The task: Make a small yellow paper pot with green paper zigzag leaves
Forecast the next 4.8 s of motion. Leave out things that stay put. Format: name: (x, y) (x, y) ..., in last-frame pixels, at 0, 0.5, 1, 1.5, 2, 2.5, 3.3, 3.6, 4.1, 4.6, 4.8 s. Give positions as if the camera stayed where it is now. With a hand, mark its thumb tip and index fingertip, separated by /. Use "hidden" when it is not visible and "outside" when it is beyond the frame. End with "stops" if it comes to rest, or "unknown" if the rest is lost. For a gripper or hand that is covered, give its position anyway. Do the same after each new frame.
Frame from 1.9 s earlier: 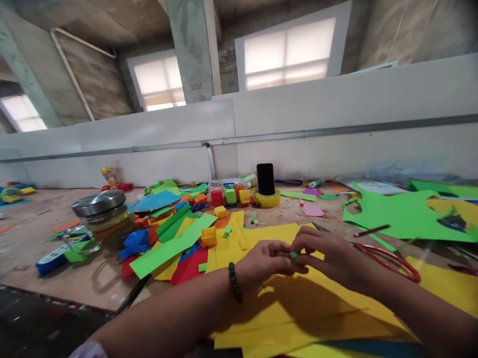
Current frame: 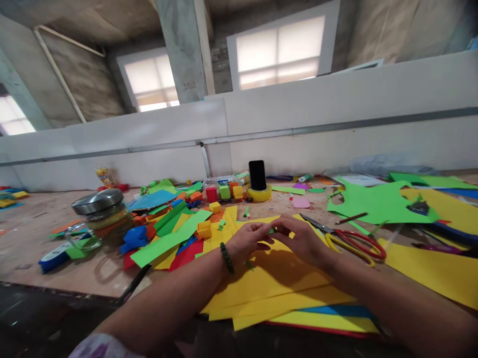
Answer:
long green paper zigzag: (272, 232) (271, 223) (273, 219) (263, 237) (264, 233) (271, 236) stops
small yellow paper pot: (204, 230) (204, 230) (204, 230) (204, 230) (204, 230) (204, 230) (207, 210) (249, 216) (271, 232) (300, 258) (289, 265)
short green paper zigzag scrap: (221, 225) (221, 225) (221, 225) (221, 225) (223, 219) (260, 240) stops
left hand: (272, 225)/(275, 234) (269, 222)/(267, 222) (215, 179)/(222, 185) (220, 225)/(220, 217) (224, 225)/(224, 220) (221, 218)/(219, 196) (209, 221)/(207, 210) (247, 225)/(253, 212) (275, 252)/(274, 222) (251, 227)/(253, 225) (256, 230)/(257, 229)
right hand: (272, 231)/(270, 232) (275, 228)/(271, 220) (278, 222)/(277, 221) (269, 239)/(268, 238) (270, 233)/(269, 232) (277, 223)/(275, 217) (284, 212)/(281, 211) (276, 221)/(269, 217) (271, 237)/(266, 227) (302, 260)/(294, 253) (282, 230)/(288, 233)

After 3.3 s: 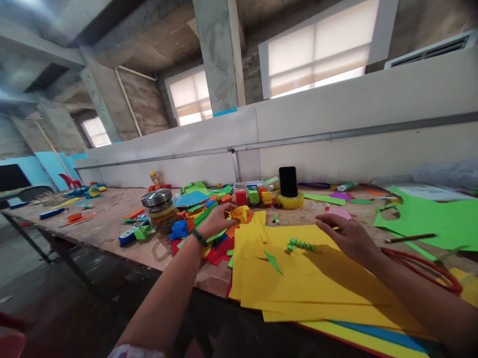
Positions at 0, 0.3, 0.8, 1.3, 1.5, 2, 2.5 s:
long green paper zigzag: (302, 245) (302, 245) (302, 245) (302, 245) (302, 245) (319, 214) (300, 230)
small yellow paper pot: (240, 213) (281, 221) (304, 239) (335, 268) (323, 273) stops
left hand: (241, 223)/(239, 213) (278, 230)/(284, 219) (307, 261)/(307, 231) (282, 233)/(284, 232) (287, 237)/(288, 237) (297, 220)/(295, 216) (311, 228)/(307, 231)
right hand: (318, 222)/(315, 221) (309, 230)/(301, 226) (303, 246)/(298, 235) (339, 274)/(330, 267) (316, 241)/(322, 245) (322, 222)/(319, 230) (306, 236)/(304, 241)

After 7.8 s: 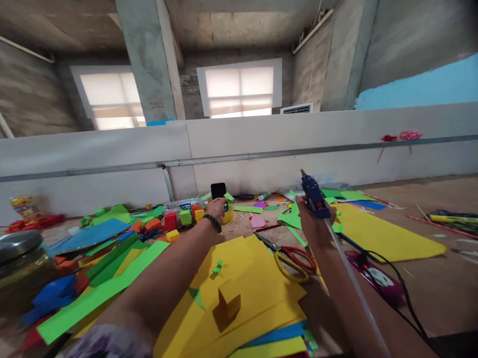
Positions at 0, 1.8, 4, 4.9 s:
long green paper zigzag: (226, 207) (208, 244) (204, 241) (201, 239)
blue hot glue gun: (314, 196) (277, 254) hidden (331, 211)
left hand: (231, 194)/(232, 197) (211, 243)/(212, 239) (205, 241)/(208, 235) (200, 238)/(202, 235)
right hand: (299, 198)/(300, 201) (249, 256)/(251, 257) unknown

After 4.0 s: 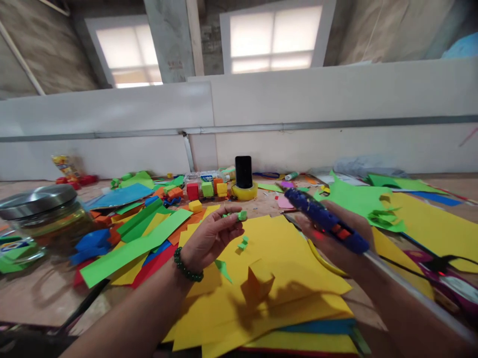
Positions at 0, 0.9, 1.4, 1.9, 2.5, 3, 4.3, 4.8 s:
long green paper zigzag: (237, 216) (231, 213) (230, 212) (230, 211) (227, 206) (228, 210) (214, 210) (216, 213)
small yellow paper pot: (259, 283) (259, 283) (259, 283) (259, 283) (259, 283) (255, 272) (252, 279) (251, 275)
blue hot glue gun: hidden (386, 200) (384, 223) (389, 225) (397, 227) stops
dark red pencil: hidden hidden hidden hidden (276, 213) (268, 255) (245, 267) (245, 274)
left hand: (240, 216)/(240, 209) (230, 211)/(231, 209) (229, 212)/(230, 209) (231, 212)/(230, 209) (227, 206)/(226, 203) (229, 208)/(228, 206) (216, 208)/(218, 205) (216, 210)/(219, 206)

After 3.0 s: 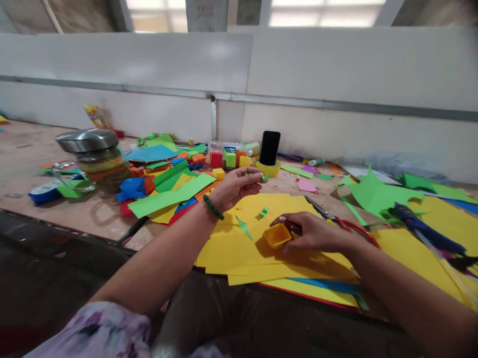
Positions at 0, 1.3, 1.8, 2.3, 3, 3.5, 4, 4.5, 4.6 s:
long green paper zigzag: (261, 178) (247, 176) (250, 178) (251, 178) (249, 181) (251, 182) (253, 185) (254, 191) (255, 192)
dark red pencil: (291, 225) (265, 232) (265, 236) (308, 216) (279, 251) (281, 262) (297, 253) (298, 248) (307, 230)
left hand: (264, 176)/(261, 175) (250, 175)/(250, 173) (252, 176)/(252, 173) (254, 177)/(255, 173) (253, 180)/(254, 177) (255, 182)/(257, 177) (258, 187)/(260, 181) (262, 195)/(262, 189) (262, 196)/(263, 190)
right hand: (282, 250)/(273, 229) (275, 238)/(273, 238) (275, 233)/(276, 239) (306, 219)/(294, 223) (276, 250)/(271, 253) (280, 262)/(281, 263) (290, 257)/(276, 248) (289, 256)/(274, 240) (294, 247)/(271, 221)

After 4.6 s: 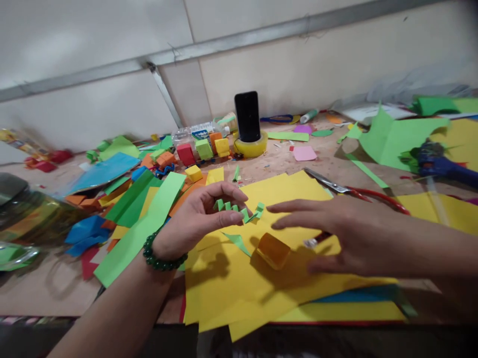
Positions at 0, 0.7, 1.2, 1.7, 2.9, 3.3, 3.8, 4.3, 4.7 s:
long green paper zigzag: (234, 210) (233, 209) (233, 209) (235, 211) (267, 237) (261, 241) (246, 234) (265, 231) (249, 205)
dark red pencil: (320, 239) (279, 243) (285, 265) (301, 259) (341, 210) (290, 233) (301, 231) (420, 190) (377, 181)
left hand: (245, 217)/(244, 202) (241, 216)/(243, 198) (240, 216)/(241, 198) (247, 219)/(244, 202) (268, 244)/(279, 238) (262, 248)/(267, 228) (251, 243)/(253, 226) (269, 240)/(266, 221) (251, 207)/(244, 198)
right hand: (306, 265)/(269, 235) (277, 268)/(252, 228) (287, 282)/(276, 269) (286, 282)/(277, 258) (301, 219)/(294, 223) (288, 276)/(263, 224) (299, 258)/(278, 227) (442, 120)/(396, 174) (396, 129)/(350, 183)

